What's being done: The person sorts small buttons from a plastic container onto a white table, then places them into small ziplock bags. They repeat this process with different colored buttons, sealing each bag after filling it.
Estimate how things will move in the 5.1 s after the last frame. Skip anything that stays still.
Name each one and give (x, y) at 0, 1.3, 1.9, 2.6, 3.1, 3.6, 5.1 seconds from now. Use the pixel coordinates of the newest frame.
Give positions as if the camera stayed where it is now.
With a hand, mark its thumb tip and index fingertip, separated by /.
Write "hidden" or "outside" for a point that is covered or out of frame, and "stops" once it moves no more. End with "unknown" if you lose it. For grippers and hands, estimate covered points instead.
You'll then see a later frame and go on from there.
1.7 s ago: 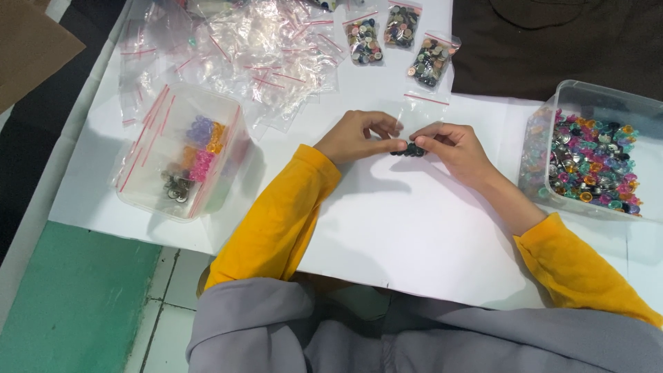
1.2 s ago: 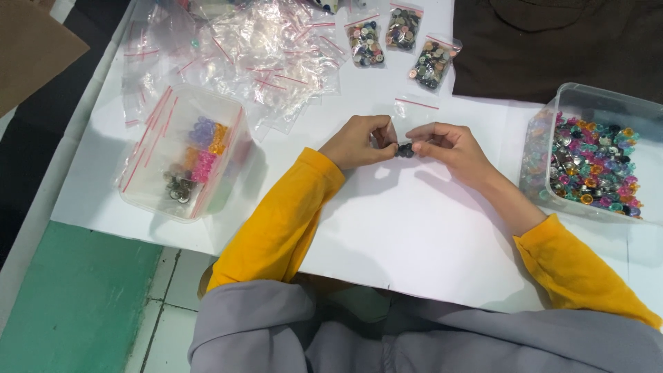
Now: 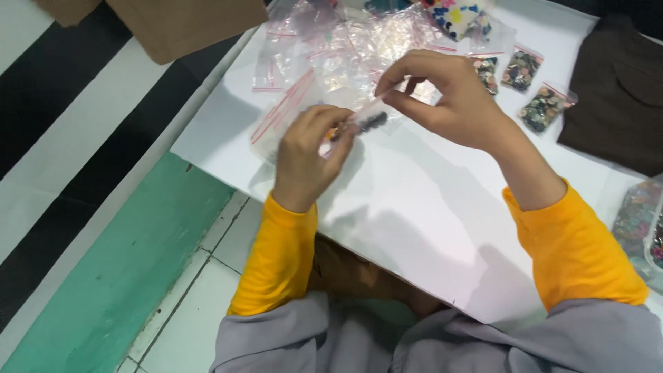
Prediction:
small ziplock bag of black buttons: (368, 116) hidden hidden (348, 139) stops
left hand: (355, 126)/(350, 117) (269, 153)/(266, 142) (265, 146)/(260, 134) (363, 171)/(358, 156) (382, 181)/(381, 162) (447, 192)/(448, 174) (636, 236)/outside
right hand: (382, 94)/(378, 96) (304, 140)/(292, 126) (308, 148)/(298, 126) (365, 151)/(365, 142) (391, 187)/(388, 163) (456, 209)/(454, 181) (636, 262)/(651, 221)

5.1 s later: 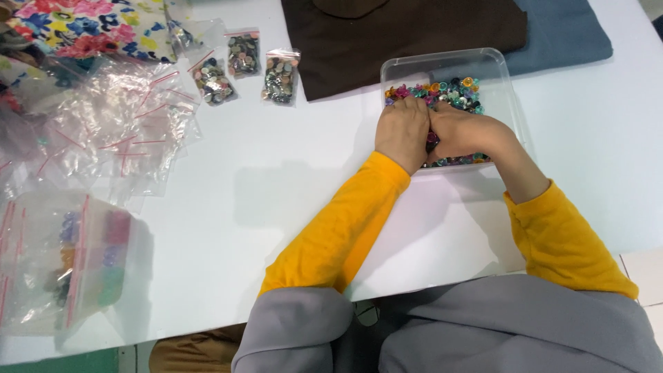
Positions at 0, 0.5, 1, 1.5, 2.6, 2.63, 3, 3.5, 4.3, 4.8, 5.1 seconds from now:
green and silver button: hidden hidden hidden hidden hidden hidden hidden hidden (439, 94) (354, 132) (315, 158)
green and silver button: hidden hidden hidden hidden hidden hidden hidden hidden (451, 95) (392, 136) (333, 189)
left hand: (416, 139)/(418, 113) (412, 130)/(423, 88) (415, 115)/(426, 81) (410, 112)/(425, 97) (434, 108)/(442, 95) (435, 108)/(441, 97) (435, 106)/(435, 96) (433, 109)/(435, 96) (441, 108)/(443, 90) (355, 140)/(357, 125) (317, 163)/(315, 153)
right hand: (424, 163)/(420, 119) (429, 129)/(426, 107) (436, 94)/(425, 92) (436, 92)/(450, 113) (440, 104)/(446, 97) (441, 103)/(444, 98) (450, 91)/(436, 92) (461, 96)/(437, 93) (454, 92)/(453, 107) (393, 133)/(385, 132) (336, 189)/(325, 181)

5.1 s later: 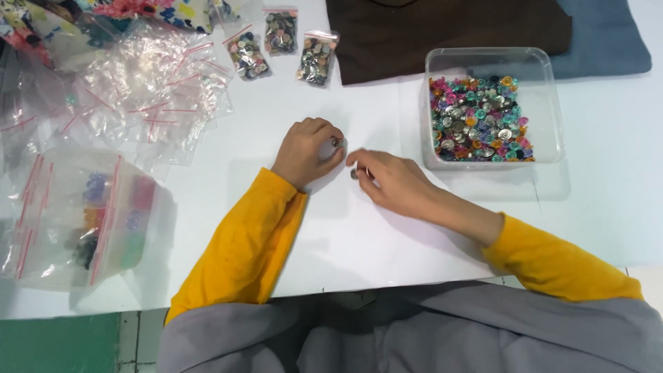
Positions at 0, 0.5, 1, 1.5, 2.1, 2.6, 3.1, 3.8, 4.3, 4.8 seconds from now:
green and silver button: (338, 143) (337, 140) (340, 140) (337, 135) (333, 131) stops
green and silver button: (355, 174) (355, 138) (356, 132) (357, 127) stops
left hand: (342, 148)/(341, 137) (336, 146)/(336, 138) (340, 144)/(340, 138) (335, 140)/(335, 132) (332, 136)/(334, 127) (333, 136)/(333, 124) (351, 139)/(351, 127) (440, 122)/(456, 124) (440, 123)/(456, 125) (453, 85)/(466, 77)
right hand: (361, 174)/(351, 165) (358, 138)/(355, 136) (361, 139)/(360, 135) (360, 133)/(362, 130) (360, 135)/(357, 131) (360, 136)/(358, 128) (368, 157)/(355, 150) (473, 139)/(470, 121) (474, 128)/(474, 137) (497, 83)/(504, 83)

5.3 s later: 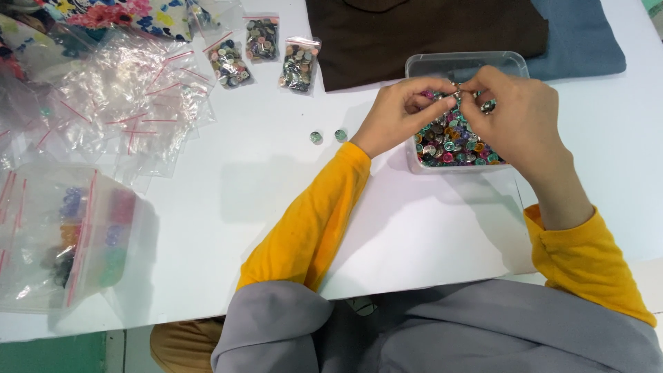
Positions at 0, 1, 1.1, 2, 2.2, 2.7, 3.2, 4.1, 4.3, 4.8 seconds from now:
green and silver button: (454, 93) (423, 88) (403, 88) (272, 147) (271, 146) (274, 145) (271, 146) stops
green and silver button: (461, 93) (450, 92) (444, 96) (319, 147) (300, 144) (292, 142) stops
left hand: (453, 104)/(456, 94) (417, 87)/(423, 62) (397, 89)/(407, 70) (267, 146)/(265, 132) (267, 145)/(264, 134) (268, 142)/(268, 137) (272, 153)/(268, 137) (269, 153)/(265, 140) (270, 153)/(265, 141) (278, 145)/(262, 120)
right hand: (466, 95)/(469, 91) (452, 100)/(447, 89) (448, 103)/(443, 91) (324, 155)/(320, 143) (305, 151)/(301, 140) (298, 148)/(295, 137) (297, 149)/(296, 140) (296, 147)/(298, 144) (297, 146)/(298, 143) (305, 140)/(305, 133)

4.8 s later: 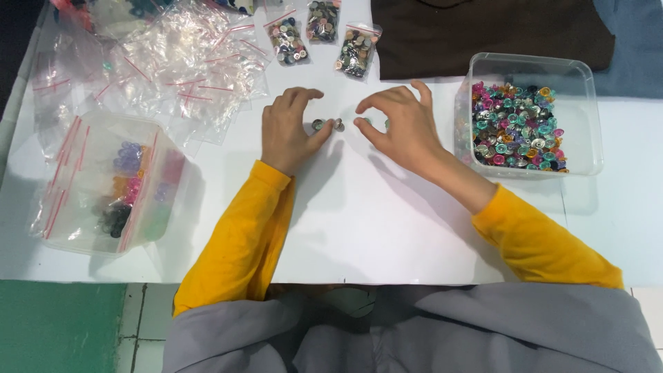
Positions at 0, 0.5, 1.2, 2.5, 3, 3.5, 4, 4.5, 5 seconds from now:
green and silver button: hidden hidden hidden hidden hidden hidden (507, 93) (389, 138) (368, 137)
green and silver button: hidden hidden hidden hidden hidden (561, 81) (532, 85) (523, 79) (393, 162)
left hand: (329, 122)/(319, 96) (400, 135)/(403, 123) (475, 135)/(481, 126) (517, 107)/(521, 92) (510, 109)/(513, 104) (512, 110)/(513, 101) (504, 104)/(510, 90) (389, 147)/(395, 139) (362, 143)/(366, 138)
right hand: (359, 120)/(359, 114) (493, 129)/(498, 98) (485, 163)/(490, 110) (520, 104)/(509, 92) (525, 95)/(506, 98) (551, 89)/(536, 60) (532, 85)/(531, 71) (526, 78)/(521, 75) (399, 161)/(392, 158)

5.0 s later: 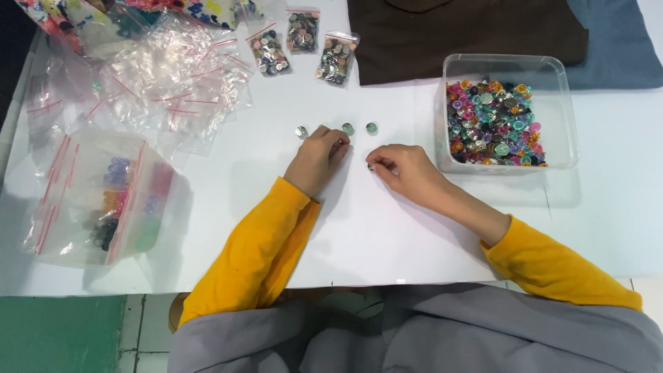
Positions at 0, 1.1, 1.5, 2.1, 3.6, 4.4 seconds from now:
green and silver button: (371, 166) (369, 142) (371, 140) hidden (377, 135) hidden
green and silver button: hidden hidden hidden hidden (480, 92) (299, 145)
green and silver button: hidden hidden hidden hidden (492, 93) (338, 147)
left hand: (342, 149)/(345, 144) (345, 147)/(345, 139) (347, 146)/(345, 136) (439, 132)/(442, 119) (479, 98)/(485, 83) (294, 145)/(295, 135)
right hand: (376, 165)/(369, 162) (368, 148)/(369, 144) (371, 143)/(371, 139) (471, 110)/(465, 94) (489, 97)/(474, 78) (346, 144)/(339, 138)

